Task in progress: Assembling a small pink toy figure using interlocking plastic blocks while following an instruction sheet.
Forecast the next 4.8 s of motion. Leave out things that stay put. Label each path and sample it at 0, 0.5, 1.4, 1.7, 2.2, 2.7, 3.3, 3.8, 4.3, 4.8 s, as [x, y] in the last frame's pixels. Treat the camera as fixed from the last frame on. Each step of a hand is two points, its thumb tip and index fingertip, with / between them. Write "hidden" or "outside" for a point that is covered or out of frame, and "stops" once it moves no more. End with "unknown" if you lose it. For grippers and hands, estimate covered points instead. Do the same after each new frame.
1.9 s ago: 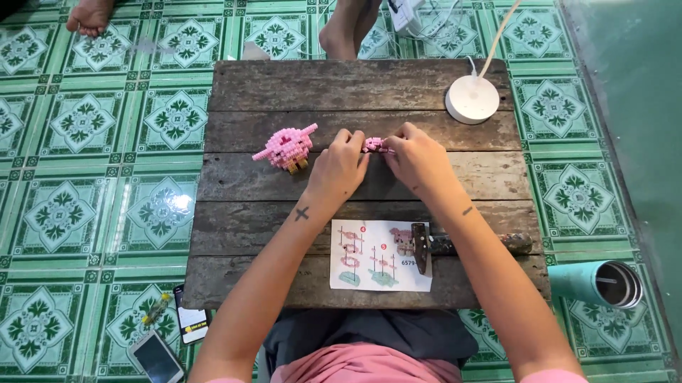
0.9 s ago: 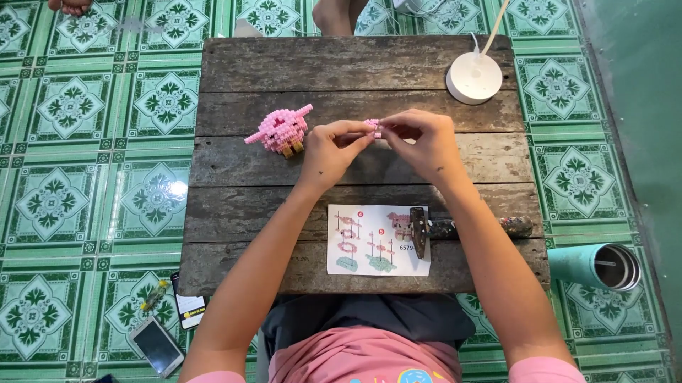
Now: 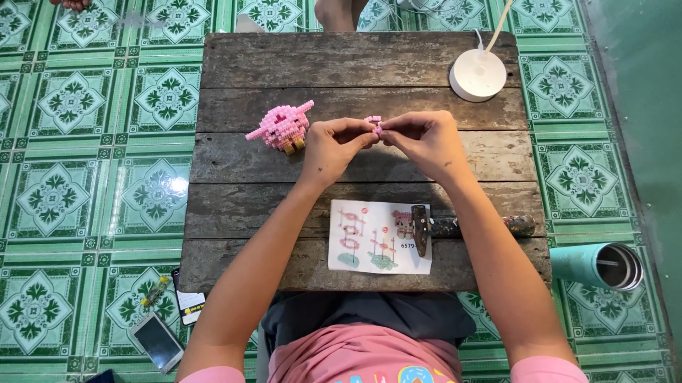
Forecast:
right hand: [384, 134]/[378, 124] [383, 135]/[377, 126] [384, 133]/[381, 125] [385, 133]/[382, 124] [383, 131]/[380, 123] [389, 139]/[390, 133] [383, 126]/[381, 115] [386, 128]/[381, 117] [385, 132]/[384, 122] [385, 134]/[386, 123]

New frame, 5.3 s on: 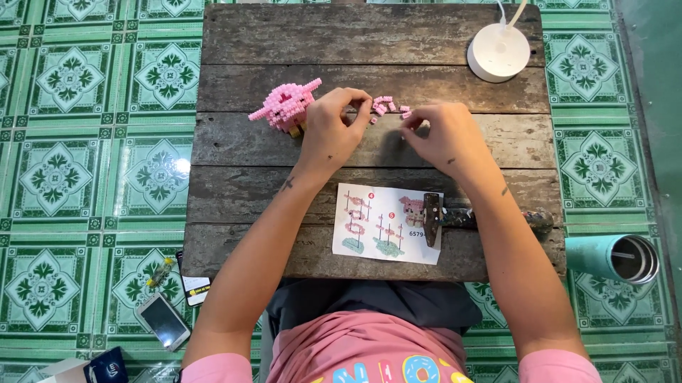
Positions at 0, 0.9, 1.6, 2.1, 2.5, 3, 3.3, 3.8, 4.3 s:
small pink block assembly: hidden hidden [386, 123] [379, 136] stops
left hand: [369, 101]/[372, 100] [374, 125]/[378, 122] [381, 125]/[391, 117] [370, 136]/[374, 131] stops
right hand: [405, 130]/[407, 128] [407, 115]/[405, 111] [394, 127]/[391, 124] [390, 146]/[390, 142] [389, 143]/[391, 137] [389, 142]/[389, 136] [390, 140]/[389, 136] [389, 144]/[391, 138] [391, 146]/[392, 139]

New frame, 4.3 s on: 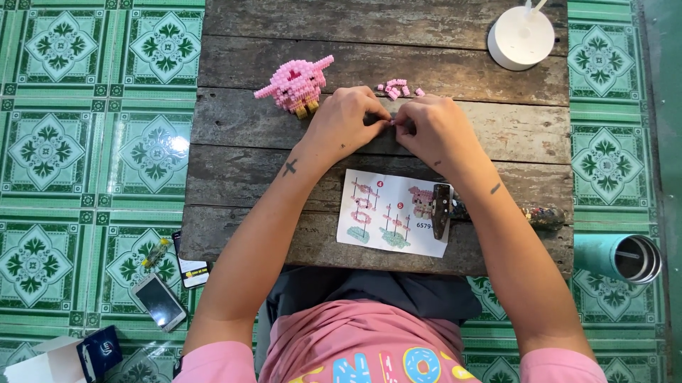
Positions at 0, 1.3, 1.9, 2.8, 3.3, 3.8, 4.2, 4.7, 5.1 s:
small pink block assembly: [392, 121] [398, 112] [407, 105] stops
left hand: [383, 121]/[388, 117] [394, 111]/[404, 102] [401, 110]/[405, 96] stops
right hand: [401, 134]/[402, 126] [417, 113]/[415, 107] [414, 107]/[407, 100] [409, 109]/[407, 100] [412, 110]/[407, 102] [411, 110]/[406, 105] [412, 104]/[407, 98] [408, 102]/[406, 94] [405, 104]/[404, 95]

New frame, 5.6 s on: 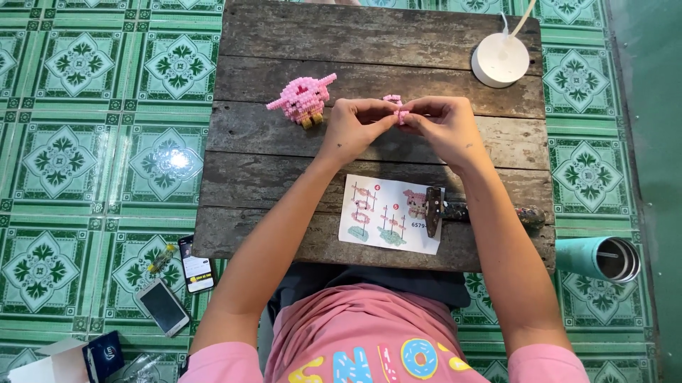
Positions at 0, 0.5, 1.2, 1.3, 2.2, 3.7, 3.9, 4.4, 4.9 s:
small pink block assembly: [402, 116] [401, 117] [398, 113] [395, 106] [381, 203] stops
left hand: [397, 118]/[400, 104] [397, 119]/[399, 104] [395, 117]/[399, 102] [391, 111]/[397, 91] [372, 209]/[377, 206] stops
right hand: [402, 114]/[401, 106] [402, 115]/[401, 107] [401, 113]/[399, 104] [411, 105]/[406, 95] [389, 107]/[391, 104] [402, 213]/[399, 214] [399, 213]/[395, 213] [389, 212]/[384, 212] [389, 211]/[384, 212]

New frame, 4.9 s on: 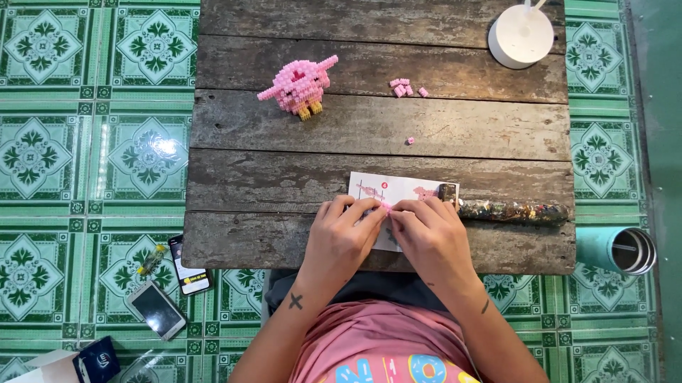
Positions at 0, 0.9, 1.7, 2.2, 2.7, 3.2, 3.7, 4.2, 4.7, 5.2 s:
small pink block assembly: [387, 207] [391, 210] [383, 212] [384, 212] [384, 214] [383, 212] [382, 212] [388, 213] [411, 212] [411, 212]
tiny pink block: [410, 139] [407, 146] [386, 211] hidden hidden hidden hidden hidden hidden hidden
left hand: [380, 217]/[385, 211] [382, 220]/[389, 213] [375, 217]/[381, 214] [373, 212]/[377, 206] [373, 214]/[377, 211] [373, 215]/[376, 212] [372, 214]/[376, 211] [374, 215]/[377, 208] [359, 201]/[361, 194] [307, 102]/[285, 57]
right hand: [397, 214]/[392, 215] [409, 152]/[406, 146] [389, 214]/[388, 208] [389, 216]/[385, 213] [389, 218]/[384, 215] [389, 216]/[384, 215] [389, 218]/[383, 216] [397, 220]/[391, 214] [421, 217]/[417, 214] [416, 224]/[413, 218]

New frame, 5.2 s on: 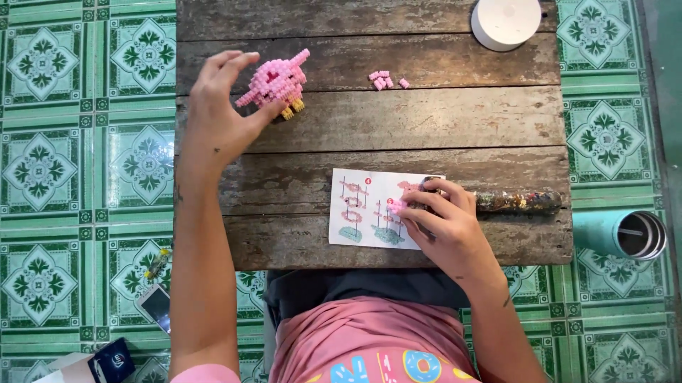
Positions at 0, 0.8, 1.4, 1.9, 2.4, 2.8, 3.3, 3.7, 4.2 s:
pink block pig figure: [275, 84] [369, 172] [364, 179] [357, 181] [362, 179] [366, 179] [369, 184] [369, 186] [377, 187]
small pink block assembly: [396, 207] [401, 213] [384, 179] hidden hidden hidden hidden hidden hidden
left hand: [283, 103]/[258, 58] [367, 195]/[372, 146] [368, 202]/[377, 153] [371, 201]/[375, 154] [370, 176]/[378, 156] [367, 175]/[373, 153] [385, 209]/[386, 173] [385, 211]/[388, 177] [386, 212]/[390, 159]
right hand: [402, 219]/[399, 214] [412, 217]/[406, 222] [391, 185]/[384, 190] [381, 184]/[374, 188] [382, 186]/[372, 189] [383, 195]/[375, 171] [390, 197]/[394, 190] [391, 198]/[390, 192] [391, 197]/[401, 182]

